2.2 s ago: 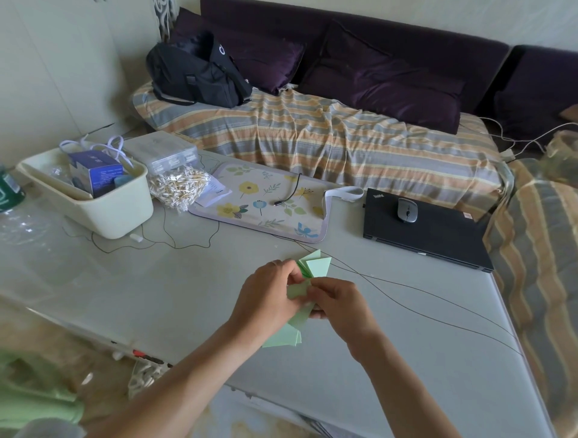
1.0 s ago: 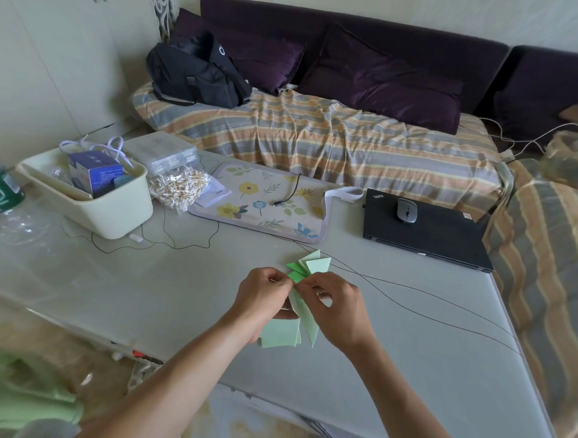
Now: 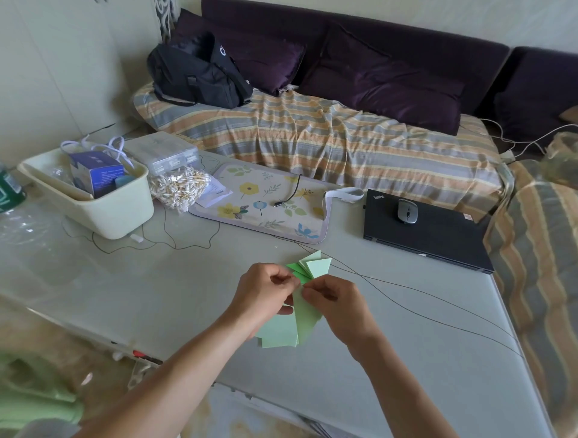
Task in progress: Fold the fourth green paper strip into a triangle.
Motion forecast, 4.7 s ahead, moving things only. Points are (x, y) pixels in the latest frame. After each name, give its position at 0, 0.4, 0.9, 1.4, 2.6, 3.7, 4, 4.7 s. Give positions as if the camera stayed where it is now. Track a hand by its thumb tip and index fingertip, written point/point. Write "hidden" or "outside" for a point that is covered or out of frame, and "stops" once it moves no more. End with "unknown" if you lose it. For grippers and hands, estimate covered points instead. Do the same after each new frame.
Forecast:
light green paper strip: (305, 313) (304, 305) (301, 294) (304, 295) (311, 309) (305, 309) (305, 306) (308, 292)
left hand: (294, 280)/(297, 284) (292, 276)/(290, 278) (283, 272)/(287, 275) (287, 279)/(293, 272) (295, 280)/(292, 290) (295, 289)/(294, 293) (293, 286)/(291, 291) (282, 280)/(291, 280)
right hand: (305, 291)/(303, 293) (310, 290)/(307, 296) (314, 284)/(309, 290) (320, 288)/(308, 288) (306, 286)/(304, 294) (304, 290)/(304, 296) (309, 287)/(307, 295) (320, 288)/(321, 286)

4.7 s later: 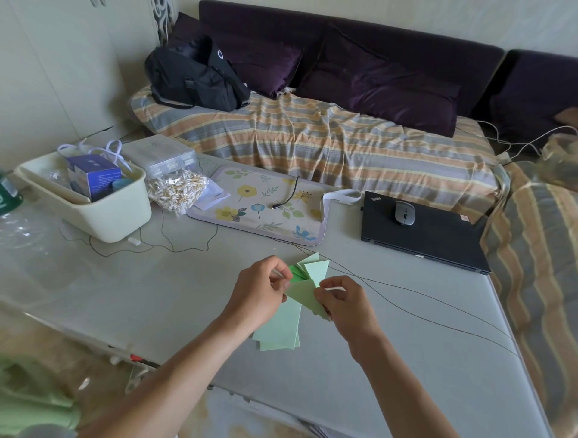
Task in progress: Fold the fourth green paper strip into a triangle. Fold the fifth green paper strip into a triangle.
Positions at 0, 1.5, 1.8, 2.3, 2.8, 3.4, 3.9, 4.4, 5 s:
light green paper strip: (306, 294) (302, 308) (303, 310) (297, 305) (297, 297) (293, 287) (294, 290) (321, 271) (313, 268)
left hand: (279, 283)/(289, 282) (280, 289)/(291, 296) (294, 288)/(296, 291) (272, 286)/(285, 289) (280, 276)/(282, 275) (281, 293)/(272, 299) (279, 296)/(272, 301) (273, 341)/(284, 307) (272, 316)/(277, 318)
right hand: (318, 291)/(319, 288) (304, 291)/(304, 298) (305, 292)/(306, 298) (308, 292)/(309, 300) (321, 291)/(319, 300) (318, 297)/(314, 301) (322, 308)/(313, 304) (338, 295)/(333, 288) (330, 292)/(321, 287)

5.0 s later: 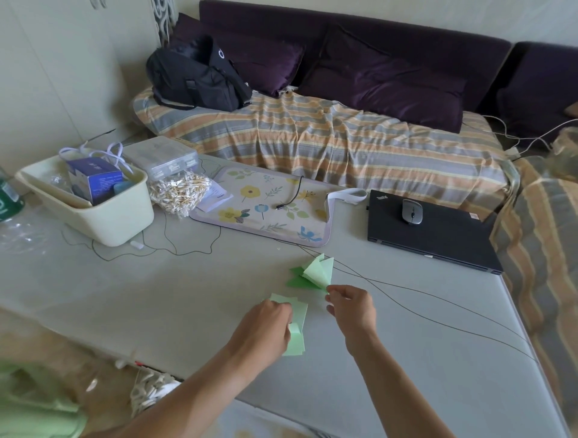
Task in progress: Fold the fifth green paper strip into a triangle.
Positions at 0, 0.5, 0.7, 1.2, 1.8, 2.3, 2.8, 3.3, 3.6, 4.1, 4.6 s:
light green paper strip: (292, 327) (293, 328) (292, 327) (307, 321) (306, 311) (301, 326) (302, 317) (302, 313) (301, 319) (304, 324) (306, 325)
left hand: (278, 320)/(283, 322) (278, 307)/(288, 307) (279, 298)/(289, 297) (291, 287)/(288, 273) (279, 291)/(269, 285) (306, 274)/(290, 299) (302, 309)/(291, 316) (300, 312)/(293, 303) (310, 312)/(300, 311) (312, 302)/(308, 295) (308, 302)/(309, 297)
right hand: (337, 294)/(327, 289) (332, 299)/(326, 287) (332, 300)/(320, 286) (308, 301)/(311, 304) (314, 301)/(315, 299) (299, 310)/(305, 301) (316, 312)/(298, 291) (311, 310)/(312, 312) (309, 312)/(312, 315) (313, 301)/(315, 308) (313, 299)/(316, 307)

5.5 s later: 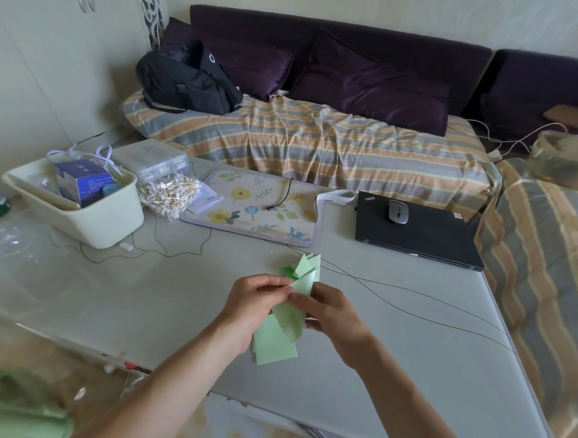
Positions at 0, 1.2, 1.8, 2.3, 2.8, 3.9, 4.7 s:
light green paper strip: (292, 310) (289, 322) (302, 311) (288, 324) stops
left hand: (291, 290)/(291, 283) (292, 281)/(291, 285) (292, 294)/(295, 296) (291, 289)/(292, 287) (297, 290)/(293, 290) (291, 282)/(290, 283) (292, 283)/(292, 282)
right hand: (293, 296)/(289, 294) (283, 308)/(283, 313) (301, 298)/(300, 307) (282, 311)/(286, 314) (297, 292)/(297, 297) (292, 293)/(291, 303) (284, 304)/(300, 319)

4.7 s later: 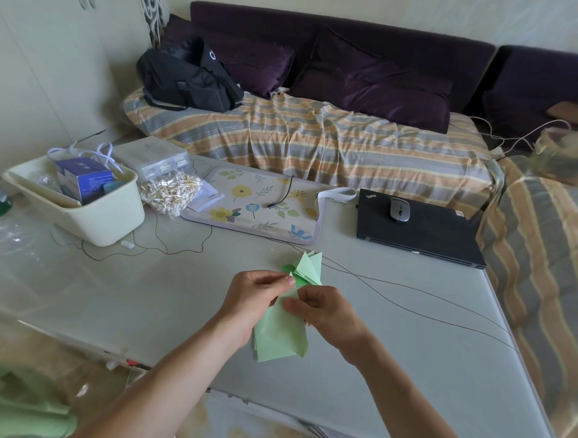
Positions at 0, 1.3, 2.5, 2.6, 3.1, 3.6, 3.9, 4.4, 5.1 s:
light green paper strip: (286, 320) (302, 308) (301, 305) (300, 303) (295, 292) (287, 286) (278, 306) (304, 299) (294, 295)
left hand: (294, 281)/(293, 279) (297, 287)/(297, 284) (295, 290)/(296, 290) (295, 288)/(295, 289) (285, 278)/(285, 280) (276, 273)/(277, 275) (279, 268)/(278, 274) (278, 285)/(278, 288) (285, 294)/(286, 298)
right hand: (285, 301)/(301, 316) (303, 285)/(310, 303) (311, 283)/(307, 290) (310, 282)/(306, 289) (304, 285)/(303, 299) (302, 292)/(299, 301) (297, 304)/(296, 311) (316, 286)/(314, 288) (297, 304)/(294, 304)

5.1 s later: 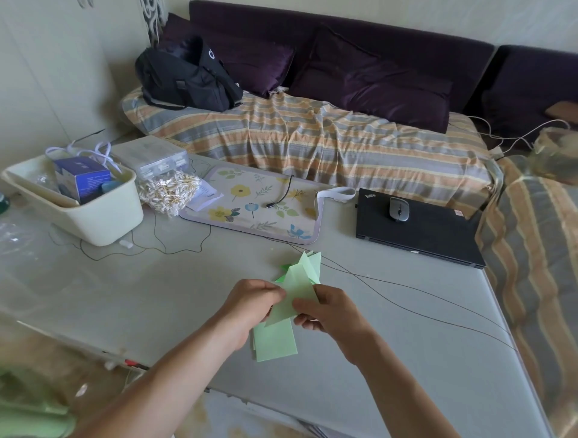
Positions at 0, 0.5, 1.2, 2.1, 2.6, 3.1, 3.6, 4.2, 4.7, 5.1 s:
light green paper strip: (294, 294) (293, 288) (295, 290) (296, 297) (298, 309) (302, 319) (297, 318) (290, 307) (299, 313) (300, 315)
left hand: (284, 293)/(285, 298) (271, 277)/(274, 280) (283, 285)/(283, 280) (282, 280)/(281, 280) (288, 281)/(288, 282) (292, 285)/(293, 287) (285, 284)/(288, 287) (274, 276)/(277, 279) (288, 283)/(282, 285) (295, 283)/(293, 288)
right hand: (296, 304)/(293, 304) (304, 296)/(305, 296) (304, 293)/(299, 283) (309, 297)/(293, 274) (299, 289)/(298, 297) (298, 289)/(297, 300) (295, 291)/(294, 301) (301, 289)/(303, 302) (300, 288)/(298, 294) (298, 291)/(296, 297)

